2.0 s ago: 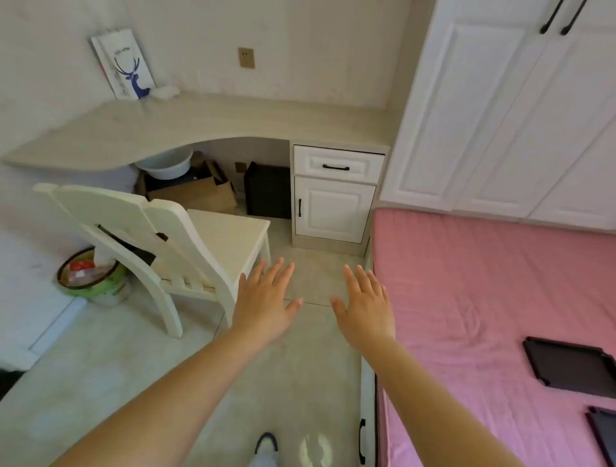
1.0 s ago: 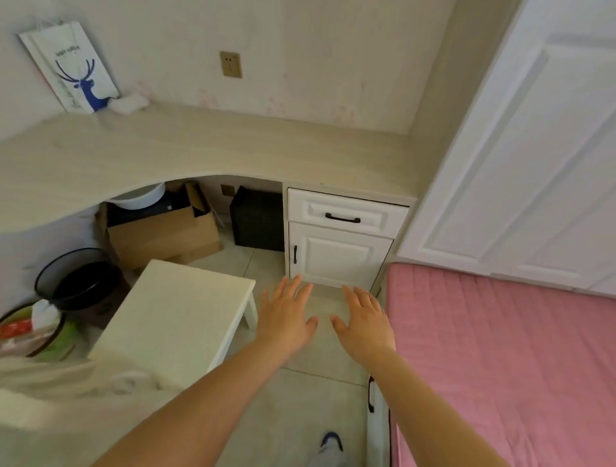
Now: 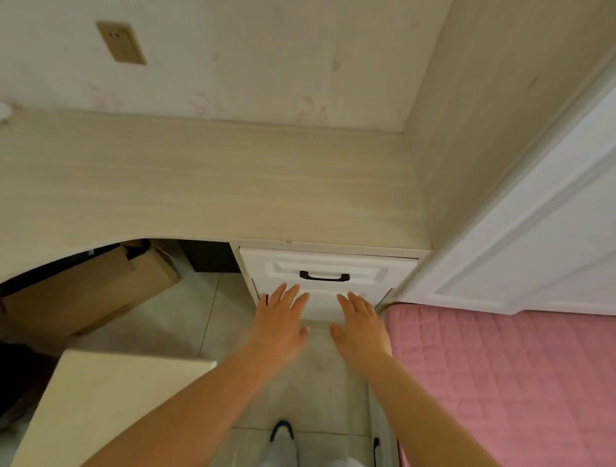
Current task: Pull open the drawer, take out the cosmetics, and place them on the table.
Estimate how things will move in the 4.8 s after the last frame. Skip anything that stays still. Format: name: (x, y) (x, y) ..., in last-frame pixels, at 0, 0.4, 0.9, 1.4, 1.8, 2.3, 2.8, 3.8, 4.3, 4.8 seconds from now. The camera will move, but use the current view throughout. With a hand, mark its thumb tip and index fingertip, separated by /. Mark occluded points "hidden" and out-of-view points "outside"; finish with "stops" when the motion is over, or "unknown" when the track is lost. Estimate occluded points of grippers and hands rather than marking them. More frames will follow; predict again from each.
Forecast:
white drawer with black handle: (326, 270) (326, 270) (327, 271) (326, 275) (325, 277) (327, 288) (325, 293) (327, 306) (326, 315) (328, 324)
left hand: (308, 321)/(306, 285) (316, 302)/(315, 274) (315, 295)/(318, 270) (315, 304)/(317, 280) (310, 312)/(326, 298) (318, 304)/(314, 291) (314, 311)/(313, 303) (306, 338)/(307, 339) (304, 356)/(298, 359) (304, 373)/(300, 376)
right hand: (333, 320)/(339, 289) (330, 302)/(332, 280) (326, 301)/(325, 273) (325, 312)/(326, 281) (325, 329)/(327, 297) (324, 352)/(326, 318) (333, 326)/(331, 323) (320, 339)/(325, 341) (314, 365)/(311, 361) (310, 380)/(320, 382)

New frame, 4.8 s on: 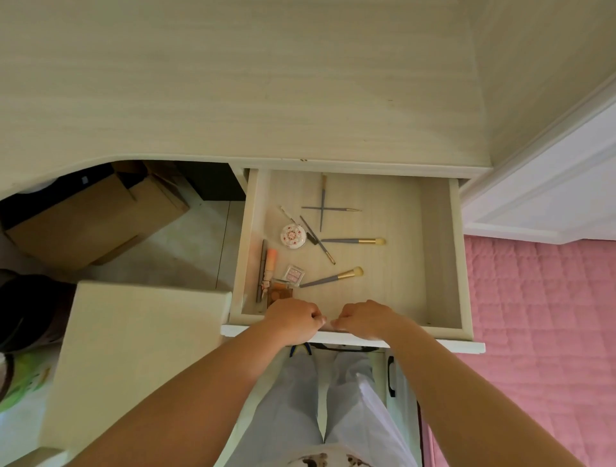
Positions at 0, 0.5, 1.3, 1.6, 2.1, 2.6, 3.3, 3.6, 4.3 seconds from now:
brown square eyeshadow palette: (280, 294) (280, 294) (286, 300) (287, 300) (289, 296) (289, 251) (227, 124) (224, 112) (214, 100)
round white patterned compact: (293, 236) (293, 236) (293, 236) (280, 227) (311, 244) (336, 232) (262, 95) stops
left hand: (325, 313)/(321, 314) (312, 306)/(316, 314) (282, 289)/(288, 273) (282, 289)/(285, 282) (286, 291)/(288, 284) (283, 241)/(279, 248) (217, 108)/(213, 117) (214, 101)/(209, 107) (205, 110)/(194, 98)
right hand: (332, 320)/(343, 320) (347, 316)/(343, 317) (309, 256)/(305, 245) (298, 255)/(288, 223) (313, 266)/(314, 240) (324, 238)/(334, 224) (254, 109)/(270, 89) (256, 107)/(269, 83) (266, 120)/(274, 93)

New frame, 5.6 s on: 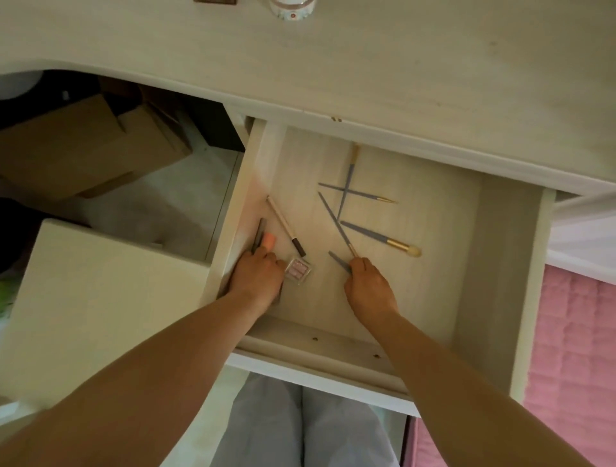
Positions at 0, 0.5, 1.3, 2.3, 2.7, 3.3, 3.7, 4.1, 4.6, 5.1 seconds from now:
small clear case of pink eyeshadow: (298, 270) (296, 270) (283, 251) (296, 277) (266, 186) (203, 45) (210, 23) (216, 3) outside outside
small clear case of orange eyeshadow: hidden (289, 286) (291, 269) (302, 292) (279, 204) (206, 48) (218, 10) outside outside outside
large gray and gold makeup brush: (346, 267) (333, 232) (356, 257) (353, 273) (361, 198) (315, 78) (313, 43) (312, 33) (302, 2) (325, 17)
gray and gold makeup brush: (382, 239) (383, 238) (358, 243) (348, 263) (357, 191) (290, 65) (287, 19) (315, 12) outside outside
thin gray makeup brush: (338, 224) (322, 223) (370, 233) (355, 253) (357, 156) outside outside outside hidden hidden
left hand: (275, 274)/(277, 264) (299, 280)/(294, 258) (298, 264)/(278, 235) (314, 282)/(304, 274) (278, 169)/(278, 167) (193, 8)/(195, 3) outside outside outside (286, 237)/(300, 219)
right hand: (356, 273)/(351, 264) (343, 236)/(346, 226) (372, 258)/(371, 258) (354, 276)/(357, 280) (356, 187)/(365, 198) (269, 50)/(290, 39) outside outside (243, 17)/outside (324, 245)/(319, 234)

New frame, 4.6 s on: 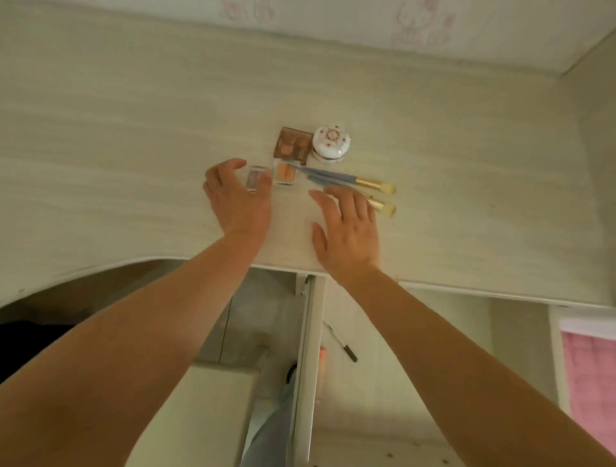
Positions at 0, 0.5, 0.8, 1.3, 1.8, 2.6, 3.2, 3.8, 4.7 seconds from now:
large gray and gold makeup brush: (354, 195) (361, 181) stops
fine-tipped gray makeup brush: (383, 300) (383, 300) (383, 300) (383, 300) (378, 312) (393, 283) (409, 252) (390, 198) (370, 184)
slim gray eyeshadow brush: (387, 307) (387, 307) (387, 307) (387, 307) (378, 289) (369, 281) (315, 214) (311, 182) (312, 178)
white eyeliner pen with black cap: (341, 342) (341, 342) (338, 333) (360, 329) (380, 300) (397, 304) (340, 226) (332, 190) (346, 192)
peach cosmetic tube: (321, 369) (321, 362) (321, 358) (332, 352) (339, 350) (333, 308) (280, 230) (274, 196) (255, 192)
dark gray eyebrow pencil: (432, 449) (432, 449) (342, 378) (345, 358) hidden hidden (238, 246) (231, 183) (234, 185)
left hand: (265, 173)/(243, 165) (358, 375)/(365, 353) (337, 381)/(319, 344) (336, 372)/(320, 342) (339, 365)/(323, 344) (341, 303)/(332, 307) (275, 238)/(274, 209) (279, 205)/(281, 179) (307, 249)/(318, 201)
right hand: (319, 221)/(318, 192) (380, 365)/(373, 353) (350, 346)/(348, 333) (369, 337)/(373, 330) (388, 312)/(391, 303) (395, 305)/(395, 306) (350, 233)/(340, 204) (339, 195)/(335, 170) (371, 264)/(381, 233)

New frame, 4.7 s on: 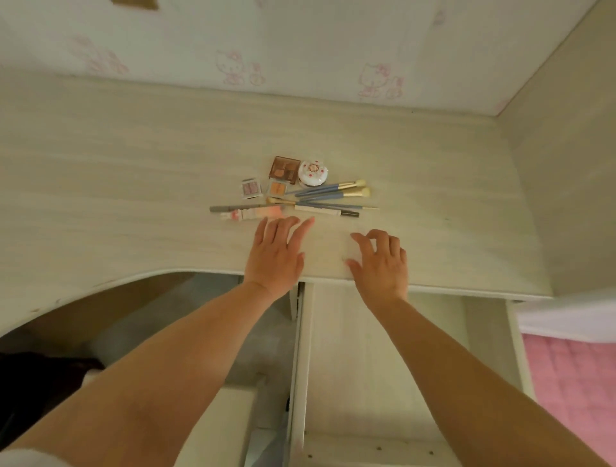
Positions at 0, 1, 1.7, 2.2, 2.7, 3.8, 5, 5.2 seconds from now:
white drawer with black handle: (409, 376) (394, 362) (395, 361) (395, 348) (397, 337) (403, 316) (406, 304) (406, 305)
left hand: (297, 258)/(303, 217) outside/(388, 436) outside/(386, 447) (401, 445)/(387, 410) (395, 400)/(384, 374) (390, 346)/(396, 289) (390, 303)/(392, 263) (391, 301)/(392, 263)
right hand: (350, 268)/(357, 242) outside/(455, 434) outside/(454, 455) (454, 450)/(454, 420) (448, 407)/(447, 381) (441, 340)/(442, 315) (425, 305)/(447, 268) (426, 303)/(447, 268)

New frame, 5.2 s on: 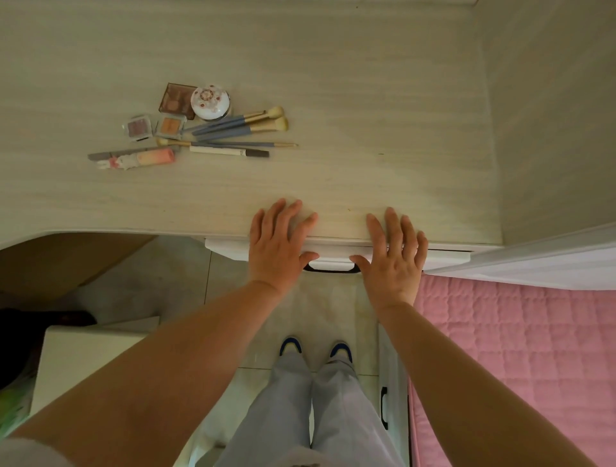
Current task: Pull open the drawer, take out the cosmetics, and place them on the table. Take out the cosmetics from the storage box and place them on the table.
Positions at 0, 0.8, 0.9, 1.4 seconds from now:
white drawer with black handle: (334, 257) (325, 290) stops
left hand: (314, 254)/(309, 211) (335, 272)/(323, 212) (339, 284)/(325, 222) (398, 411)/(419, 334)
right hand: (355, 255)/(375, 214) (377, 271)/(394, 223) (381, 284)/(402, 232) (434, 425)/(488, 389)

